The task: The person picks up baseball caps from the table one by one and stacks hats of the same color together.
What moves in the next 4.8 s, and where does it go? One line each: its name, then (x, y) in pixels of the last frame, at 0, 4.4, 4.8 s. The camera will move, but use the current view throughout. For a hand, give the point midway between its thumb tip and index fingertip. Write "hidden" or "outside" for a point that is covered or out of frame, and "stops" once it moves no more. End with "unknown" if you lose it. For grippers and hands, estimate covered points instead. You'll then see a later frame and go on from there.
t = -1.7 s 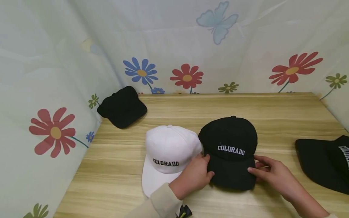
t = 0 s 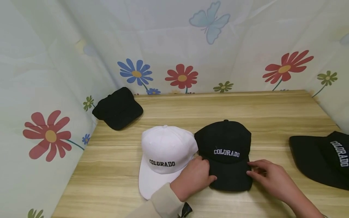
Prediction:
black COLORADO baseball cap: (225, 155) (220, 149) (220, 149)
black COLORADO baseball cap: (326, 159) (339, 146) (332, 143)
left hand: (212, 173) (297, 142) (290, 137)
right hand: (246, 167) outside outside

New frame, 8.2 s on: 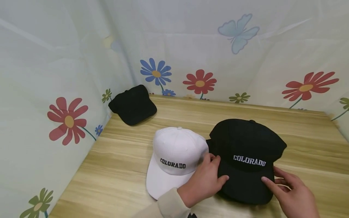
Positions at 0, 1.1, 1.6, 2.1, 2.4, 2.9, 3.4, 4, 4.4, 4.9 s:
black COLORADO baseball cap: (248, 160) (242, 166) (242, 166) (243, 167) (234, 167) stops
left hand: (224, 165) (221, 170) (221, 173) (221, 175) (214, 164) (187, 137) (161, 120) (141, 111) (132, 114) unknown
right hand: (268, 170) (260, 175) (259, 177) (255, 176) (246, 167) (211, 125) (187, 110) (177, 103) (173, 102) unknown

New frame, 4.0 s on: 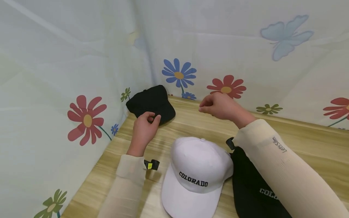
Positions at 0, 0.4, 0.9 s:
left hand: (161, 115) (149, 116) unknown

